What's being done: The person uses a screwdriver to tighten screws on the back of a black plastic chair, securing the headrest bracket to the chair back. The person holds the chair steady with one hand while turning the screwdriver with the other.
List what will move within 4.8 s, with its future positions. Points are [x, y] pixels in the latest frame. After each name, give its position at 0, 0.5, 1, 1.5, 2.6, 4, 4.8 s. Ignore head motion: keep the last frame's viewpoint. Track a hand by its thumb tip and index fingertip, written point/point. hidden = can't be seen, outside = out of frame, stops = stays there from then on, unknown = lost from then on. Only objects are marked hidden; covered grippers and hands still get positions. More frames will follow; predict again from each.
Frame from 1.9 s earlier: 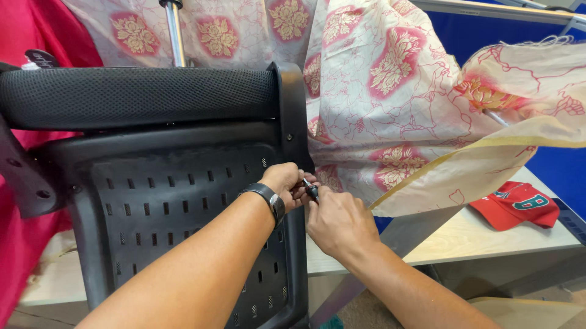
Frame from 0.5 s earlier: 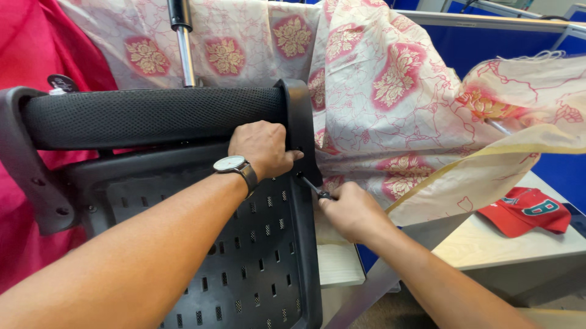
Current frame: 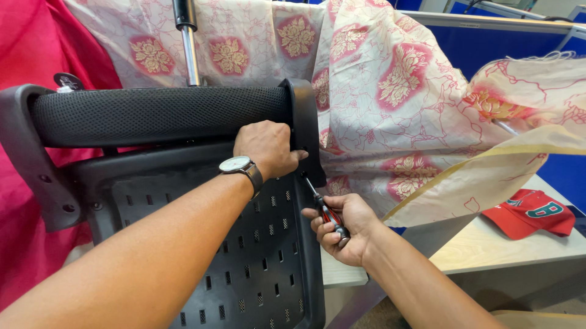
red and black screwdriver: [326, 211] [337, 198] [331, 210] [329, 205] [330, 213] [325, 206] [330, 193]
left hand: [305, 156]/[280, 148] [305, 158]/[280, 151] [306, 158]/[280, 151] [306, 150]/[285, 144] [311, 127]/[290, 121] [302, 160]/[281, 153] [304, 161]/[283, 153]
right hand: [328, 201]/[313, 212] [335, 197]/[347, 207] [332, 199]/[316, 209] [323, 202]/[326, 221] [335, 205]/[324, 220] [322, 212]/[339, 230] [332, 202]/[347, 208]

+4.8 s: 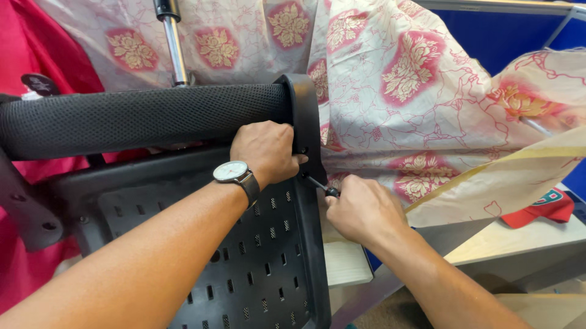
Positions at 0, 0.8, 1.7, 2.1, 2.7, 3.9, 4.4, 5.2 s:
red and black screwdriver: [331, 192] [326, 225] [322, 231] [318, 226] [318, 225] [314, 227] [313, 230] [315, 233]
left hand: [302, 160]/[280, 151] [304, 160]/[281, 151] [311, 195]/[294, 204] [307, 193]/[301, 204] [312, 189]/[306, 208] [310, 194]/[305, 209] stops
right hand: [334, 203]/[349, 208] [329, 212]/[321, 230] [319, 209]/[316, 234] [320, 209]/[309, 228] [321, 210]/[309, 224] [315, 217]/[309, 235] [314, 221]/[306, 236] [319, 218]/[304, 234]

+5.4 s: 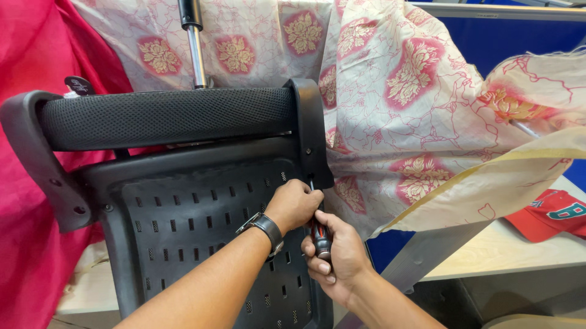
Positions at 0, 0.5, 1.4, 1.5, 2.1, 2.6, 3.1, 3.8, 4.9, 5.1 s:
red and black screwdriver: [320, 228] [325, 215] [333, 206] [336, 207] [328, 207] [334, 208] [335, 197] [340, 210] [335, 203] [345, 201]
left hand: [318, 193]/[312, 204] [314, 183]/[310, 193] [316, 157]/[290, 144] [314, 157]/[289, 147] [310, 156]/[287, 149] [312, 155]/[290, 148] [327, 178]/[314, 193] [298, 145]/[291, 144] [313, 156]/[288, 149] [313, 157]/[289, 151]
right hand: [322, 213]/[313, 229] [334, 207]/[319, 220] [341, 200]/[332, 214] [338, 200]/[333, 217] [329, 210]/[340, 235] [329, 192]/[325, 210] [325, 201]/[348, 214] [350, 208]/[341, 223] [341, 196]/[330, 203] [345, 193]/[334, 207]

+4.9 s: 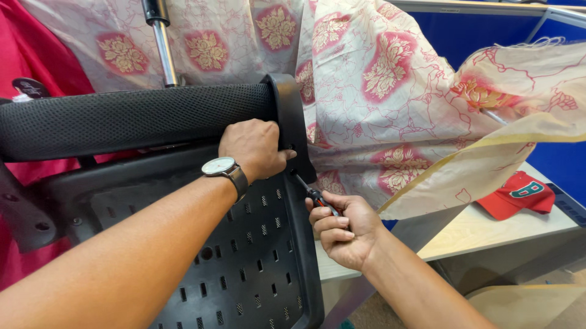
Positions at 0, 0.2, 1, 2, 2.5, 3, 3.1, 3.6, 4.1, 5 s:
left hand: [296, 154]/[269, 148] [296, 155]/[270, 150] [294, 154]/[269, 150] [296, 156]/[270, 151] [307, 164]/[292, 171] [310, 165]/[298, 169] [296, 154]/[283, 147] [293, 156]/[268, 143] [290, 156]/[268, 148] [294, 155]/[268, 150]
right hand: [326, 192]/[316, 201] [330, 189]/[320, 204] [316, 194]/[328, 212] [316, 194]/[321, 217] [324, 185]/[322, 199] [325, 205]/[330, 213] [326, 203]/[331, 213] [324, 203]/[335, 214] [321, 199]/[327, 223] [319, 193]/[329, 204]

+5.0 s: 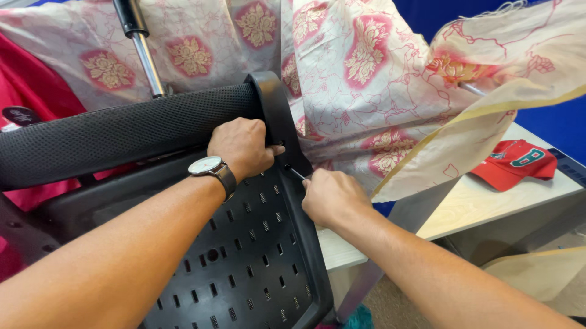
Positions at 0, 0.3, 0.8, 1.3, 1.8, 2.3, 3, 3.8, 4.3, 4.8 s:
red and black screwdriver: [312, 186] [314, 187] [313, 199] [311, 192] [314, 194] [322, 178] [315, 161] [351, 199] [331, 148] [316, 149]
left hand: [281, 151]/[256, 149] [272, 153]/[262, 138] [276, 146]/[259, 142] [276, 148]/[262, 143] [277, 149]/[260, 143] [267, 154]/[263, 140] [268, 149]/[263, 141] [242, 176]/[250, 144] [256, 147]/[252, 136] [263, 149]/[274, 133]
right hand: [310, 186]/[322, 196] [321, 178]/[304, 187] [308, 184]/[304, 201] [306, 197]/[318, 197] [313, 201]/[329, 189] [321, 187]/[328, 174] [312, 172]/[328, 168] [351, 193]/[348, 203] [308, 156]/[311, 148] [297, 159]/[301, 152]

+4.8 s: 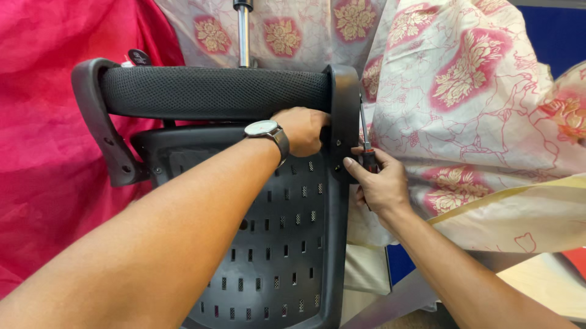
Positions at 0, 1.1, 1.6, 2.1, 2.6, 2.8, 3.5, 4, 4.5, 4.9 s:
red and black screwdriver: [368, 155] [375, 164] [365, 162] [357, 151] [363, 146] [360, 152] [364, 189] [353, 191] stops
left hand: [314, 141]/[330, 128] [322, 138]/[327, 128] [320, 138]/[324, 128] [317, 137]/[323, 128] [320, 138]/[324, 127] [318, 137]/[322, 126] [327, 136]/[328, 127] stops
right hand: [345, 160]/[351, 154] [376, 168]/[388, 160] [367, 170]/[378, 159] [363, 161]/[379, 143] [351, 152]/[384, 158] [363, 141]/[378, 150] [370, 192]/[378, 189] [350, 198]/[362, 190] stops

